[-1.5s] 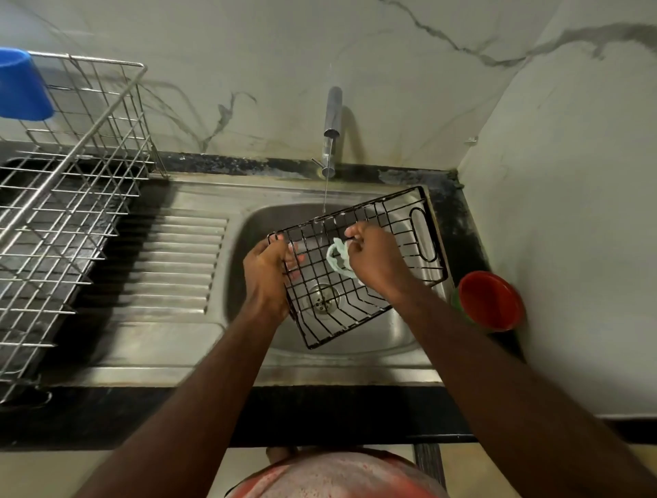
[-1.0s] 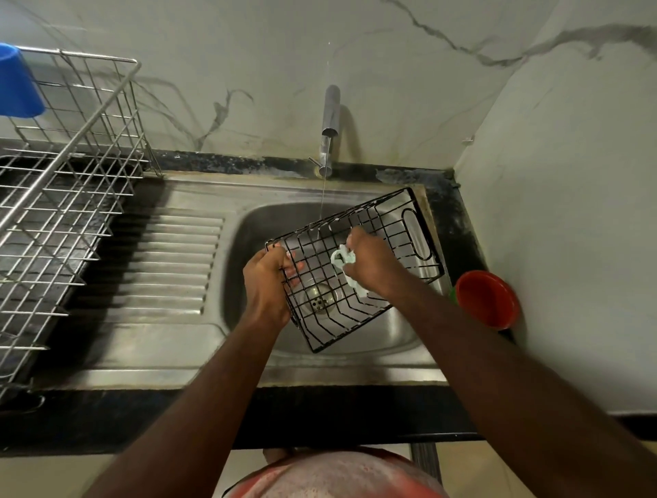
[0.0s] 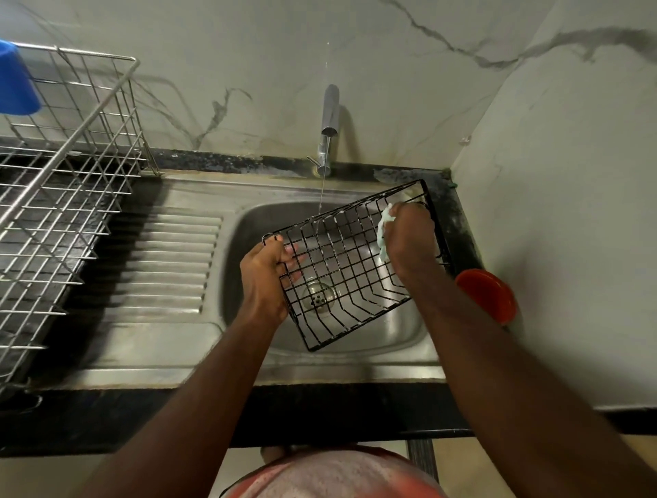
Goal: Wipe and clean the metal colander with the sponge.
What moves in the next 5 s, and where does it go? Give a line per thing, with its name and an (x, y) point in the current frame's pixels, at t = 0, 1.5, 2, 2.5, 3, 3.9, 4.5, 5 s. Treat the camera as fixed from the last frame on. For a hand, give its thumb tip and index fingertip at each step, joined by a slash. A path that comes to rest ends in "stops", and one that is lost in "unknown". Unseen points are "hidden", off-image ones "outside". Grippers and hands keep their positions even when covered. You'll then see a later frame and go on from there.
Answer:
black wire basket: (356, 263) (357, 257) (359, 260) (355, 249) (345, 253) (355, 267) (352, 258) (347, 256)
pale green sponge: (386, 230) (340, 284) (383, 257) (375, 237) (365, 216) (356, 253) (350, 276) (357, 208)
right hand: (394, 219)/(394, 215) (347, 281)/(334, 270) (386, 262)/(387, 248) (305, 298)/(298, 299) (376, 218)/(375, 206) (399, 237)/(382, 225) (353, 272)/(353, 268) (364, 210)/(369, 203)

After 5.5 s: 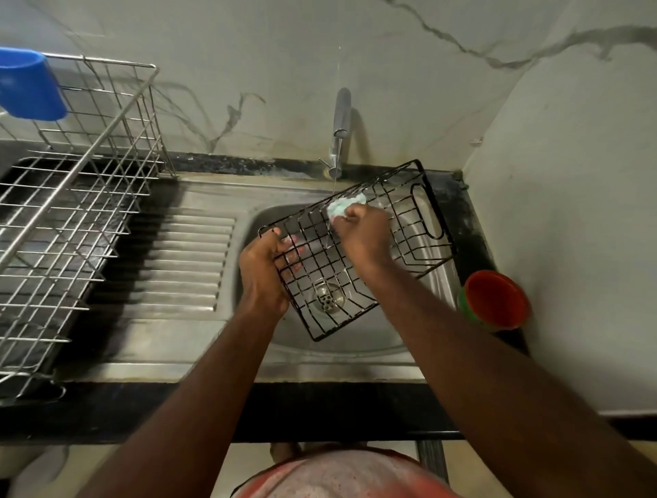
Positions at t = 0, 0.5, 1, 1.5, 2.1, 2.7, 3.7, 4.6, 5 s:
black wire basket: (359, 249) (368, 249) (363, 252) (388, 266) (388, 258) (387, 235) (386, 256) (393, 245) (390, 235)
pale green sponge: (345, 206) (305, 257) (347, 260) (359, 294) (417, 184) (427, 151) (388, 184) (395, 253) (389, 258)
left hand: (286, 244)/(294, 236) (298, 237)/(299, 229) (294, 235)/(299, 232) (329, 232)/(331, 244) (319, 179)/(321, 194) (363, 210)/(379, 218) (319, 169)/(395, 210) (375, 202)/(395, 211) (362, 204)/(383, 206)
right hand: (337, 220)/(343, 212) (310, 272)/(306, 277) (359, 272)/(366, 271) (344, 317)/(344, 294) (413, 179)/(409, 182) (437, 125)/(425, 139) (389, 188)/(391, 185) (396, 257)/(386, 231) (398, 276)/(386, 261)

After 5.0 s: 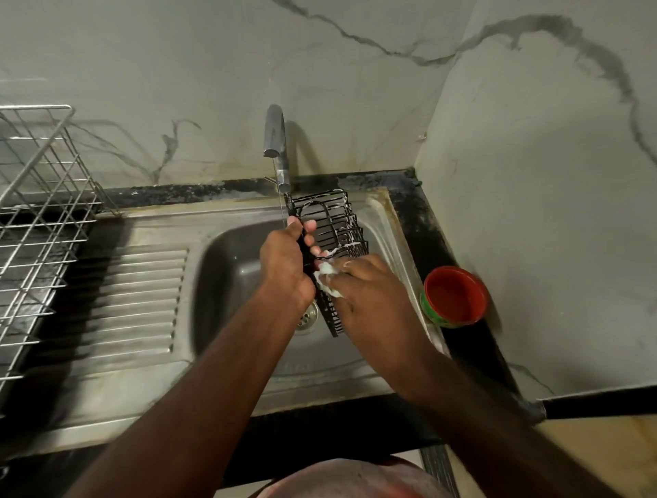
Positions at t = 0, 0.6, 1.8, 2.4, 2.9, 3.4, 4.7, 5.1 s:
black wire basket: (331, 252) (333, 261) (336, 247) (339, 257) (342, 279) (347, 285) (344, 305) (345, 292)
pale green sponge: (327, 278) (369, 259) (360, 240) (356, 204) (360, 221) (353, 233) (378, 267) (399, 244)
left hand: (299, 224)/(317, 225) (292, 227)/(311, 230) (303, 225)/(323, 236) (288, 208)/(335, 252) (315, 231)/(328, 279) (315, 243)/(327, 290) (314, 260)/(304, 311) (303, 262)/(301, 314)
right hand: (339, 296)/(324, 281) (367, 264)/(367, 245) (361, 243)/(355, 228) (359, 204)/(351, 196) (362, 218)/(354, 209) (353, 232)/(347, 222) (370, 271)/(369, 253) (406, 236)/(389, 220)

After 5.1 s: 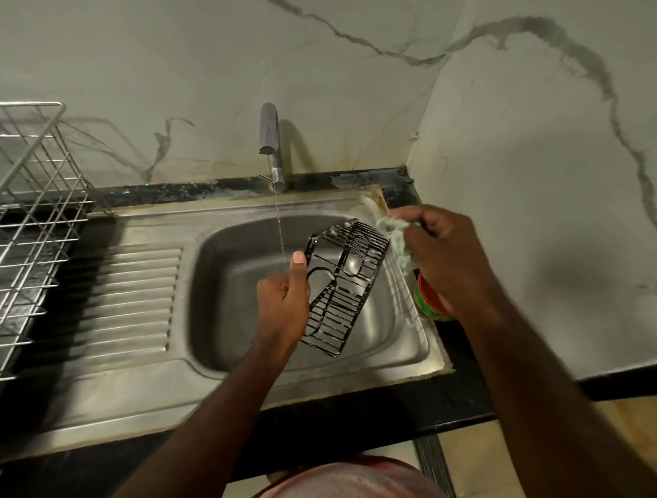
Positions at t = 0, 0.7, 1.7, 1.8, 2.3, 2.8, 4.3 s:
black wire basket: (343, 285) (334, 279) (321, 283) (327, 284) (311, 274) (317, 278) (291, 263)
pale green sponge: (395, 237) (348, 222) (315, 249) (302, 245) (306, 221) (299, 234) (323, 226)
left hand: (301, 256)/(299, 308) (287, 237)/(280, 286) (270, 226)/(265, 271) (274, 225)/(271, 270) (252, 218)/(250, 265) (252, 225)/(253, 267) (215, 222)/(219, 264)
right hand: (402, 230)/(385, 214) (341, 225)/(326, 218) (307, 262)/(295, 234) (294, 251)/(286, 231) (307, 222)/(292, 209) (303, 235)/(284, 223) (323, 224)/(305, 218)

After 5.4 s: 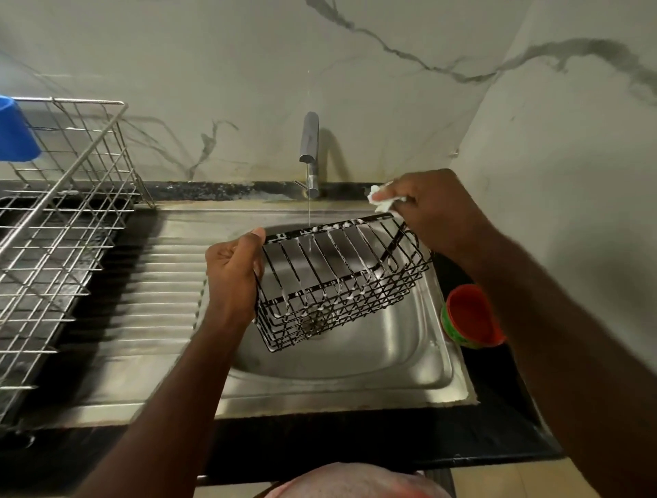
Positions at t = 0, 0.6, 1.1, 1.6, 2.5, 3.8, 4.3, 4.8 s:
black wire basket: (339, 278) (322, 288) (323, 285) (331, 283) (338, 280) (387, 260) (374, 256) (379, 256)
pale green sponge: (384, 199) (350, 231) (352, 232) (366, 222) (423, 222) (451, 198) (427, 241) (411, 220)
left hand: (261, 229)/(253, 276) (241, 229)/(266, 253) (245, 226)/(270, 259) (256, 231)/(274, 263) (239, 237)/(236, 255) (359, 225)/(375, 246) (338, 220)/(359, 238) (342, 224)/(360, 231)
right hand: (391, 203)/(371, 193) (345, 231)/(337, 215) (349, 223)/(341, 217) (366, 217)/(360, 225) (401, 229)/(399, 229) (451, 212)/(441, 158) (432, 250)/(433, 235) (408, 229)/(417, 208)

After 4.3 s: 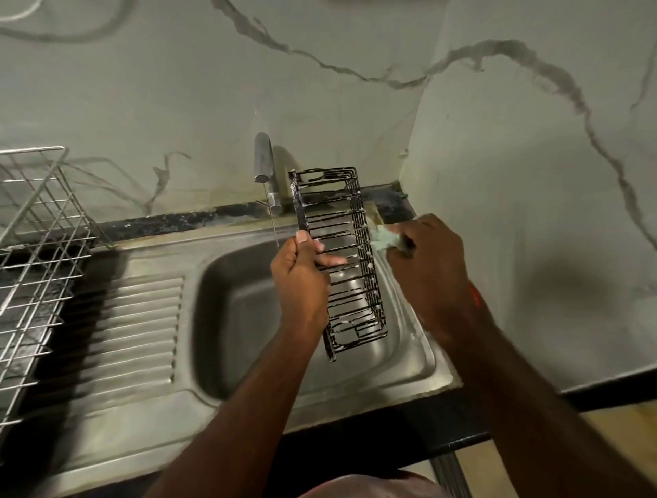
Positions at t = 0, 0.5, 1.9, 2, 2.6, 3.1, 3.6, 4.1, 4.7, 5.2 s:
black wire basket: (339, 262) (344, 261) (339, 268) (342, 272) (334, 267) (331, 278) (337, 281) (335, 299) (332, 294) (325, 303)
pale green sponge: (386, 239) (367, 222) (335, 193) (328, 191) (377, 195) (361, 222) (370, 239) (332, 270) (337, 240) (321, 249)
left hand: (299, 233)/(321, 247) (303, 236)/(321, 240) (306, 245)/(314, 265) (308, 248)/(316, 267) (291, 248)/(302, 265) (282, 222)/(305, 234) (291, 237)/(304, 252) (292, 247)/(306, 267) (282, 251)/(299, 273) (279, 251)/(295, 274)
right hand: (391, 248)/(390, 233) (365, 231)/(370, 211) (338, 185)/(343, 183) (327, 183)/(332, 183) (364, 192)/(362, 193) (352, 222)/(344, 219) (363, 237)/(362, 235) (335, 268)/(316, 264) (357, 232)/(350, 243) (312, 256)/(300, 250)

